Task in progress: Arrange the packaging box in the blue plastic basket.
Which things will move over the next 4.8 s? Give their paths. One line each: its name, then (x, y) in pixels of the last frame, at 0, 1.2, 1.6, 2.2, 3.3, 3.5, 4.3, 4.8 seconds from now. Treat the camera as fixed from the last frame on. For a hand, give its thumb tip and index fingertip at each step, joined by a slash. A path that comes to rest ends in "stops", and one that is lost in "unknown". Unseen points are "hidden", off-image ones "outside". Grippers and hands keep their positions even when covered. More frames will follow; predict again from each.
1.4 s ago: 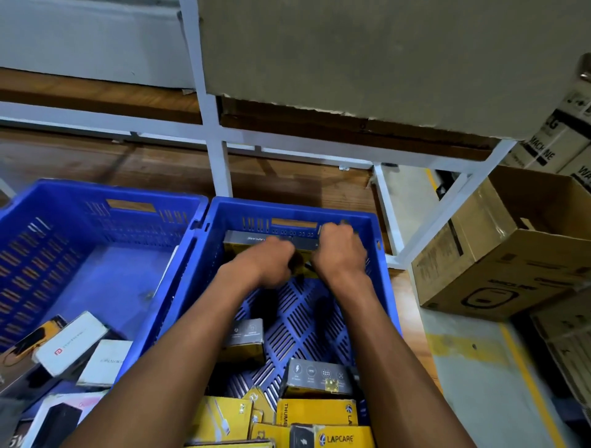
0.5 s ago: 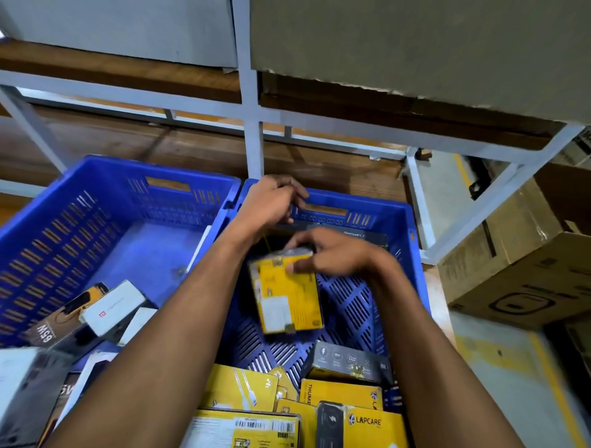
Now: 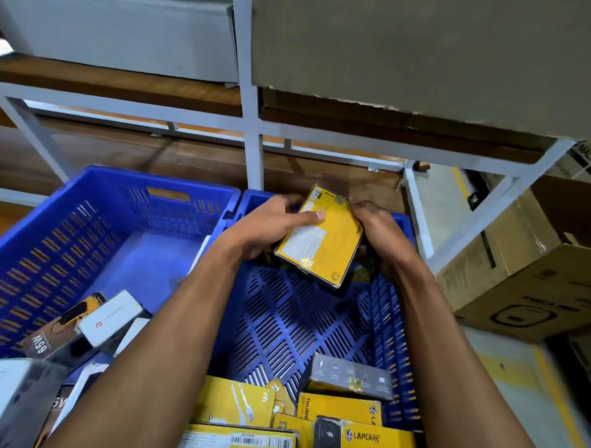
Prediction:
yellow and grey Lapcare charger box: (320, 236) (332, 207) (328, 196) (330, 244) (311, 256) (311, 260) (281, 252) (281, 264)
left hand: (323, 213)/(319, 208) (303, 174)/(305, 186) (292, 170)/(292, 190) (321, 203)/(324, 203) (318, 256)/(318, 236) (312, 268)/(314, 238) (289, 304)/(281, 289) (306, 317)/(302, 304)
right hand: (351, 197)/(342, 210) (372, 176)/(354, 182) (349, 202)/(353, 190) (329, 217)/(333, 205) (317, 249)/(342, 231) (324, 248)/(345, 264) (323, 281)/(323, 285) (333, 275)/(328, 285)

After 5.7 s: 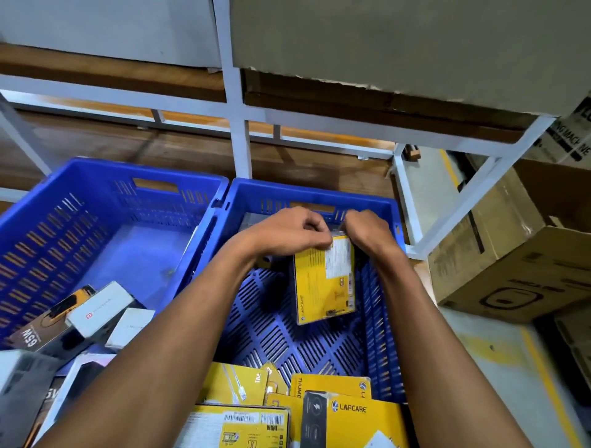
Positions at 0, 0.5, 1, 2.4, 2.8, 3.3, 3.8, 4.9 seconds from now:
yellow and grey Lapcare charger box: (324, 279) (312, 222) (300, 205) (331, 224) (332, 231) (334, 245) (331, 248) (341, 255)
left hand: (329, 242)/(328, 246) (297, 190)/(305, 178) (271, 177)/(298, 185) (315, 229)/(312, 207) (316, 228)/(313, 202) (315, 242)/(317, 222) (305, 240)/(310, 239) (309, 249)/(307, 255)
right hand: (352, 217)/(348, 228) (312, 198)/(325, 188) (350, 170)/(326, 191) (380, 182)/(376, 203) (372, 182)/(366, 188) (353, 210)/(355, 215) (350, 248)/(344, 240) unknown

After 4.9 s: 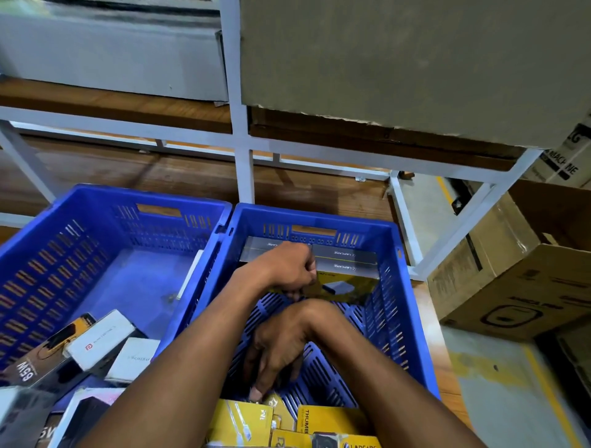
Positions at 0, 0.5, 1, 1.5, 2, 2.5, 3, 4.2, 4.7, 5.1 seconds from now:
yellow and grey Lapcare charger box: (346, 442) (346, 442) (346, 442) outside (343, 404) (338, 356) (301, 319) (272, 302) (252, 371) (252, 371)
left hand: (311, 274)/(310, 280) (313, 273)/(313, 276) (309, 271)/(313, 279) outside/(355, 420) (304, 371)/(299, 342) (279, 367)/(269, 291) (256, 312)/(257, 279) (256, 296)/(260, 285) (254, 321)/(262, 314) (249, 334)/(260, 324)

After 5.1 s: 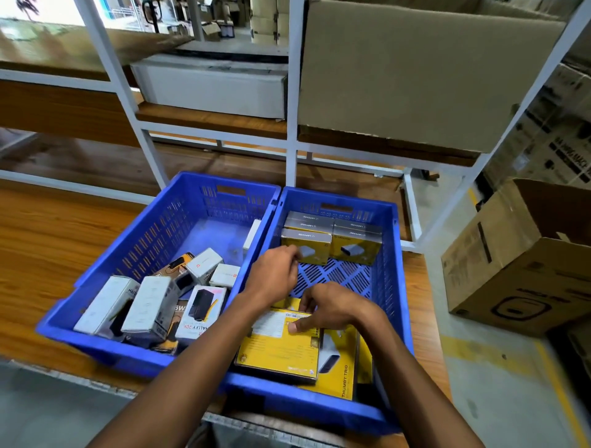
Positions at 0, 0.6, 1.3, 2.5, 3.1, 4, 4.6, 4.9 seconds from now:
yellow and grey Lapcare charger box: (281, 343) (304, 311) (338, 247) (354, 224) (348, 246) (359, 235) (358, 248) (358, 247)
left hand: (295, 258)/(301, 254) (287, 237)/(299, 242) (298, 228)/(307, 229) (333, 243)/(323, 220) (323, 253)/(323, 235) (330, 236)/(337, 219) (324, 257)/(334, 242) (329, 262)/(320, 260)
right hand: (289, 328)/(303, 312) (317, 281)/(314, 281) (351, 253)/(326, 261) (346, 253)/(353, 241) (354, 259)/(375, 240) (367, 275)/(385, 231) (365, 273)/(377, 250) (365, 278)/(380, 249)

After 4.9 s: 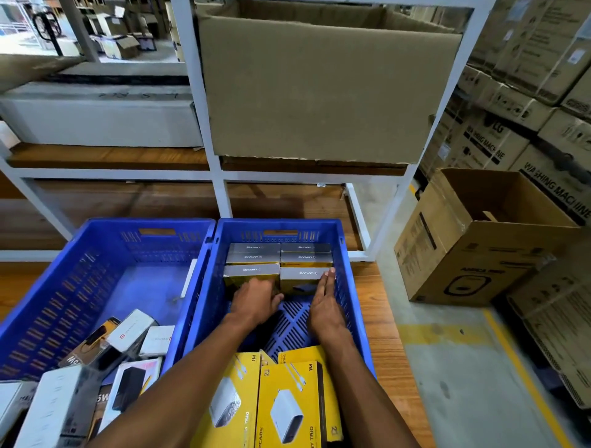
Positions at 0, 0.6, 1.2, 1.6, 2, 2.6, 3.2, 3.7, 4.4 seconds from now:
yellow and grey Lapcare charger box: (289, 411) (289, 411) (289, 411) (289, 411) (288, 411) (294, 409) (289, 354) (285, 306) (263, 301)
left hand: (280, 294)/(270, 293) (258, 293)/(261, 285) (269, 308)/(270, 308) (307, 355)/(300, 352) (299, 403)/(291, 362) (301, 363)/(304, 346) (283, 300)/(266, 278) (265, 310)/(259, 298) (234, 295)/(234, 283)
right hand: (320, 305)/(330, 270) (287, 295)/(301, 289) (286, 298)/(298, 295) (290, 302)/(298, 306) (284, 310)/(300, 330) (275, 298)/(292, 340) (287, 319)/(280, 299) (303, 280)/(299, 275) (278, 303)/(274, 293)

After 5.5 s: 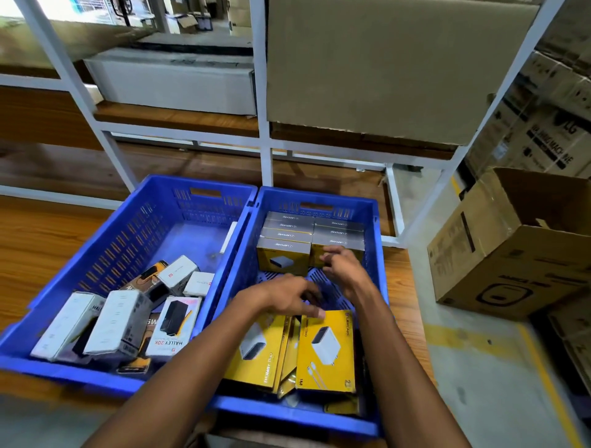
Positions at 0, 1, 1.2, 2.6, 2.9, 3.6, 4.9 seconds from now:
yellow and grey Lapcare charger box: (326, 350) (300, 272) (312, 269) (336, 251) (336, 260) stops
left hand: (326, 315)/(321, 300) (278, 249)/(281, 255) (283, 253)/(286, 258) (318, 257)/(312, 237) (306, 263)/(310, 247) (293, 277)/(292, 260) (284, 250)/(296, 260)
right hand: (326, 260)/(321, 252) (316, 284)/(325, 262) (330, 274)/(338, 255) (351, 281)/(360, 243) (351, 289)/(353, 253) (328, 294)/(330, 273) (251, 325)/(256, 317)

